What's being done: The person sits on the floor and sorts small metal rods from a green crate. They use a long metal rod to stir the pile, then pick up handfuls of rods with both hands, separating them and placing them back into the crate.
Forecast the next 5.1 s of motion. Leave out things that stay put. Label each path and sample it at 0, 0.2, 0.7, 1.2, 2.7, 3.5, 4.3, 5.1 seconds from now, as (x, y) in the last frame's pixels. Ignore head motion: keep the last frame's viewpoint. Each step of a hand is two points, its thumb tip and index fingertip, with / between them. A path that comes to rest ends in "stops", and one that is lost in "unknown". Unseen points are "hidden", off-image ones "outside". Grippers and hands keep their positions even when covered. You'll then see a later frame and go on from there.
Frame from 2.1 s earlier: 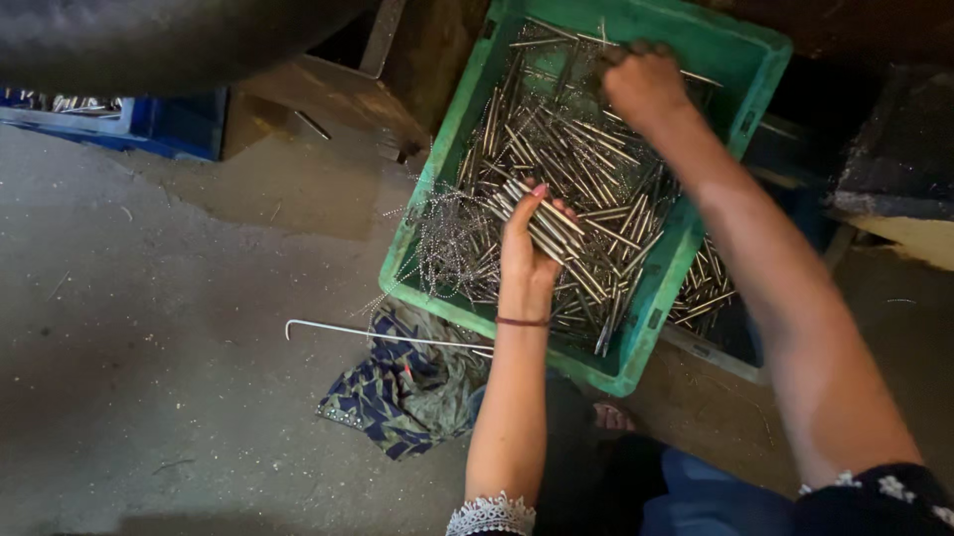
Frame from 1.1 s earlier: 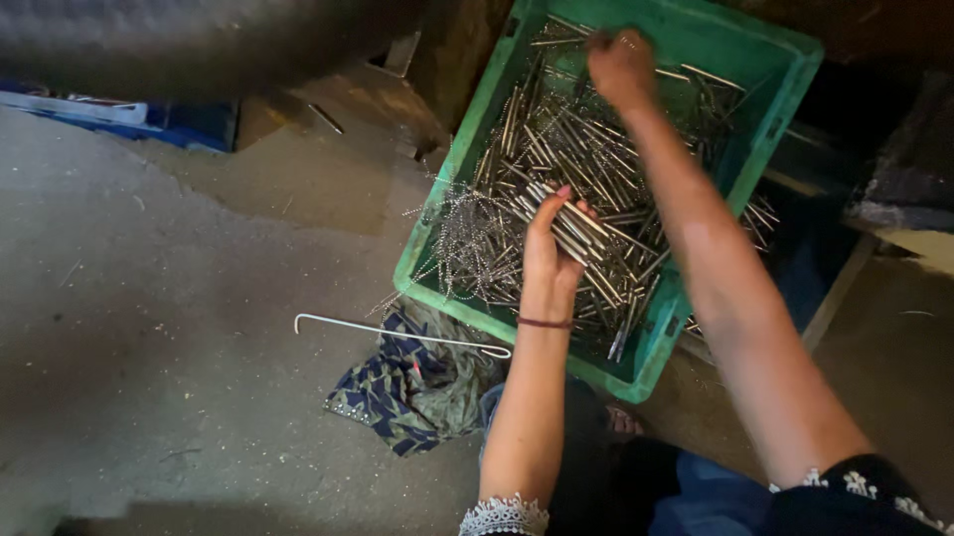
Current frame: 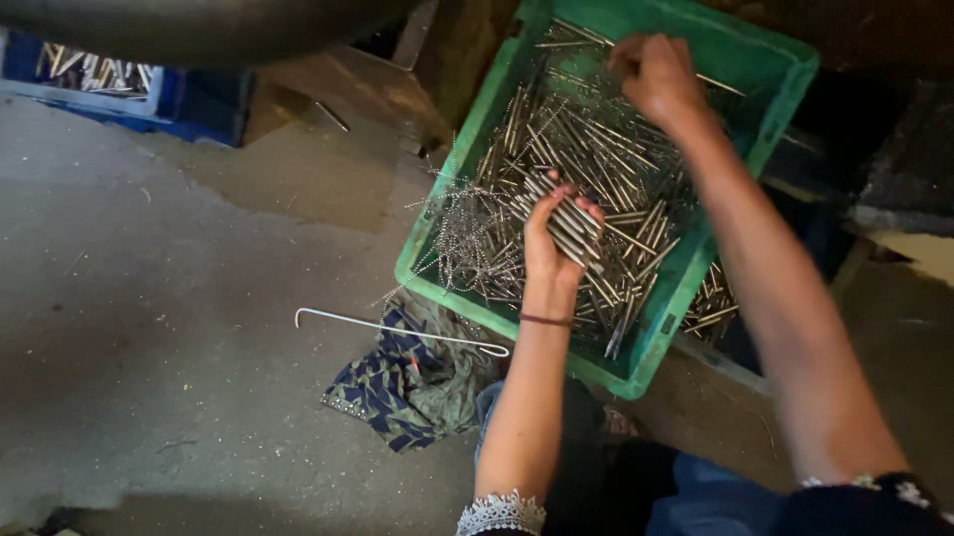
bundle of metal rods: (563, 222) (561, 230) (561, 232) (573, 223) (541, 202) (531, 204) (540, 206) (539, 204)
left hand: (558, 193)/(555, 175) (560, 201)/(558, 189) (560, 208)/(557, 192) (563, 186)/(577, 178) (526, 175)/(523, 155) (523, 176)/(513, 154) (537, 178)/(549, 173) (532, 176)/(538, 174)
right hand: (613, 67)/(608, 58) (580, 43)/(576, 14) (580, 58)/(585, 40) (607, 188)/(619, 179) (572, 167)/(583, 150) (627, 195)/(643, 183) (632, 196)/(629, 189) (601, 219)/(637, 218)

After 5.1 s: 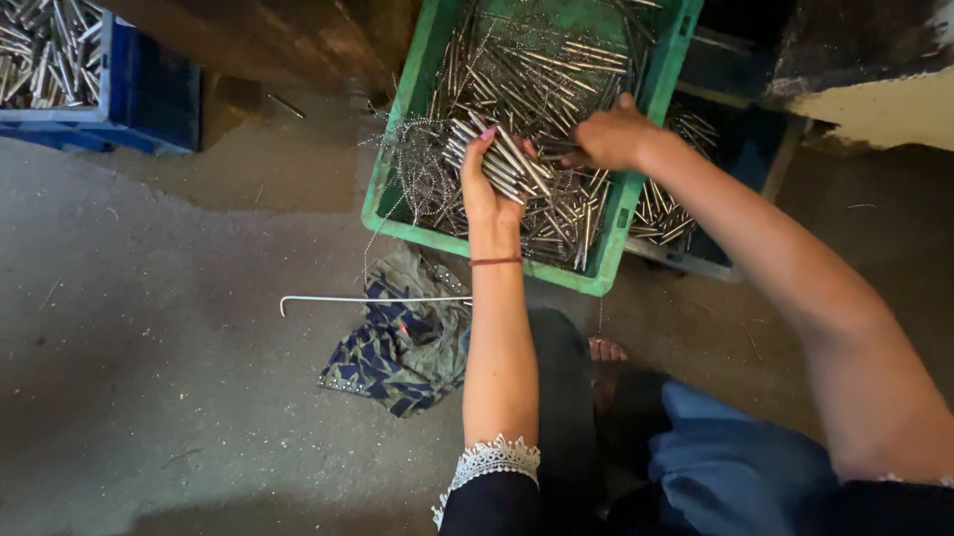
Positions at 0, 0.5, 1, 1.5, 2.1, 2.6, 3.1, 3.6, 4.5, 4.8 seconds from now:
bundle of metal rods: (499, 159) (502, 156) (490, 156) (508, 174) (513, 175) (510, 175) (513, 174) (527, 169) hidden hidden
small bunch of metal rods: hidden hidden hidden hidden (618, 28) (609, 28) (599, 12) (616, 29) hidden hidden
left hand: (488, 133)/(494, 131) (478, 124)/(487, 120) (481, 133)/(490, 122) (493, 150)/(497, 142) (495, 149)/(507, 141) (494, 146)/(505, 140) (497, 145)/(510, 139) (517, 135)/(528, 129) (752, 161)/(715, 138) (577, 101)/(575, 90)
right hand: (562, 168)/(597, 163) (565, 47)/(569, 54) (521, 172)/(506, 122) (611, 24)/outside (625, 43)/(649, 12) (617, 36)/(634, 10) (609, 32)/(613, 23) (617, 30)/(607, 26) (727, 137)/(676, 119) (635, 117)/(628, 99)

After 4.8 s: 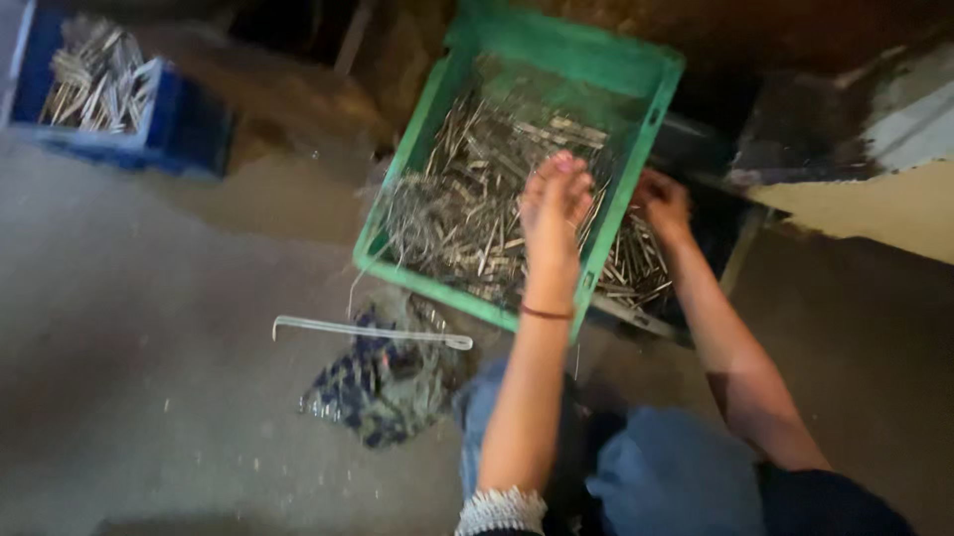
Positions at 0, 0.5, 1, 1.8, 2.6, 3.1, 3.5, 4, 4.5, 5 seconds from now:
bundle of metal rods: hidden hidden hidden (489, 283) (485, 257) (497, 276) (527, 270) (497, 265) (510, 261) (526, 254)
left hand: (566, 166)/(566, 156) (428, 158)/(439, 147) (446, 227)/(463, 201) (424, 249)/(451, 246) (440, 243)/(453, 225) (428, 245)/(466, 239) (476, 208)/(503, 215) (444, 229)/(472, 235) (456, 227)/(480, 231) (471, 210)/(502, 204)
right hand: (625, 182)/(619, 165) (667, 124)/(667, 113) (537, 197)/(528, 184) (517, 244)/(508, 239) (565, 157)/(566, 159) (547, 208)/(558, 202) (539, 141)/(548, 130) (589, 152)/(596, 130) (585, 138)/(586, 121) (543, 199)/(537, 178)

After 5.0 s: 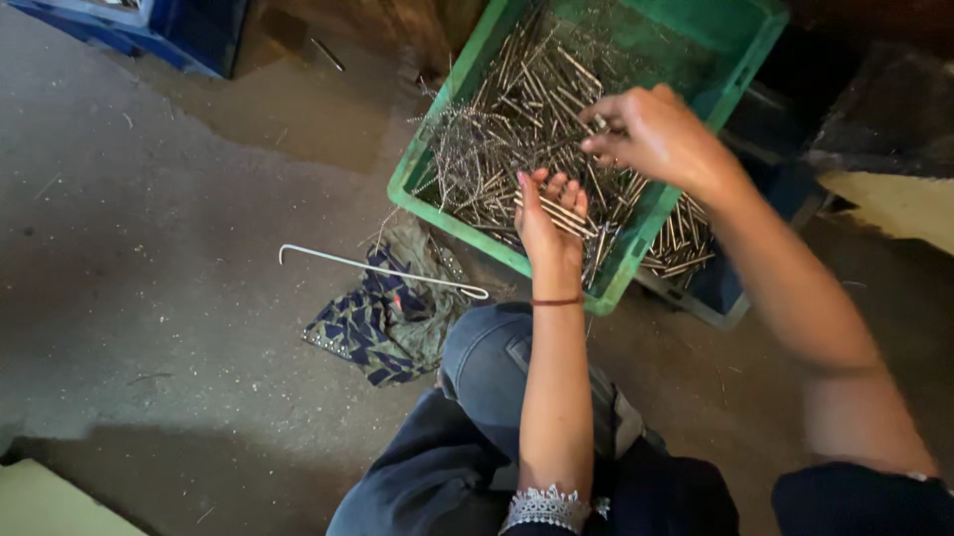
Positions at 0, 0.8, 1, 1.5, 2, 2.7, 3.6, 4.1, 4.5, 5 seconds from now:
bundle of metal rods: (558, 213) (563, 213) (545, 215) (544, 215) (538, 220) (539, 218) (549, 225) (547, 223) stops
left hand: (508, 158)/(540, 155) (507, 170)/(537, 178) (486, 176)/(520, 180) (516, 163)/(538, 163) (498, 164)/(531, 179) (499, 159)/(534, 179) (515, 163)/(532, 188) (516, 171)/(530, 189) (525, 158)/(547, 163) (522, 160)/(535, 175)
right hand: (586, 156)/(581, 132) (589, 107)/(590, 98) (601, 92)/(615, 73) (566, 232)/(545, 209) (562, 74)/(594, 61) (656, 14)/(646, 17) (643, 118)/(641, 121) (631, 94)/(631, 80) (618, 114)/(608, 105) (608, 107)/(606, 110)

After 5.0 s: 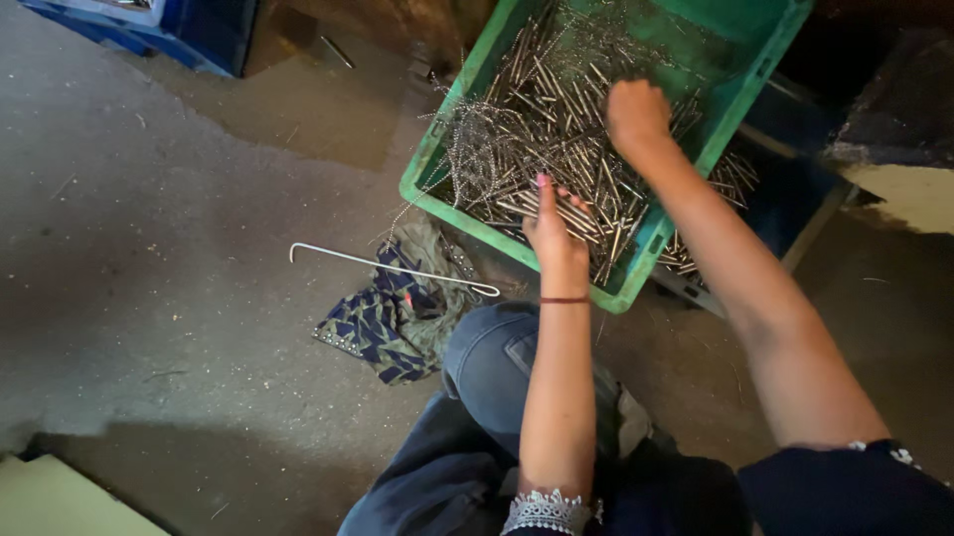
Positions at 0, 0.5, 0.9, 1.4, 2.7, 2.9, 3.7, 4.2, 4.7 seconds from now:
bundle of metal rods: (559, 213) (567, 211) (559, 213) (577, 209) (579, 195) (580, 199) (572, 196) stops
left hand: (533, 156)/(546, 171) (546, 146)/(560, 155) (534, 151)/(550, 163) (560, 149)/(570, 157) (554, 148)/(574, 144) (555, 151)/(567, 159) (546, 140)/(562, 143) stops
right hand: (620, 102)/(618, 104) (571, 115)/(599, 121) (601, 87)/(613, 85) (557, 117)/(576, 117) (621, 169)/(615, 151) (611, 203)/(605, 187) (558, 116)/(546, 95) (633, 95)/(638, 82) (704, 114)/(699, 106)

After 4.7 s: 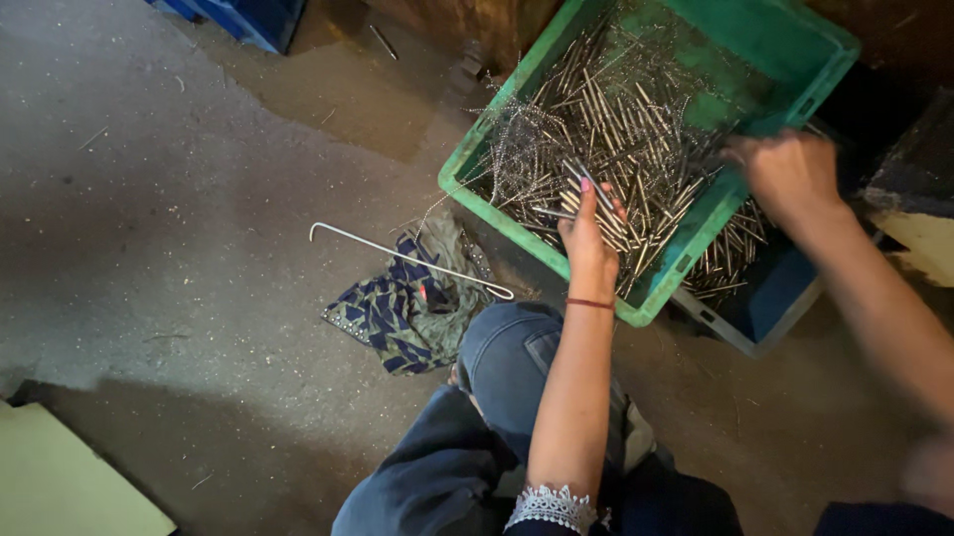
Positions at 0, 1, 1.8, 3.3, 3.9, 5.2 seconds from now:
bundle of metal rods: (596, 211) (612, 210) (603, 211) (575, 206) (579, 205) (589, 202)
left hand: (582, 158)/(593, 164) (601, 157)/(616, 155) (587, 158)/(604, 156) (567, 162)/(572, 156) (582, 166)/(580, 161) (606, 170)/(588, 155)
right hand: (732, 148)/(728, 140) (679, 109)/(664, 123) (617, 94)/(624, 80) (636, 180)/(652, 171) (653, 165)/(664, 124) (625, 106)/(658, 114)

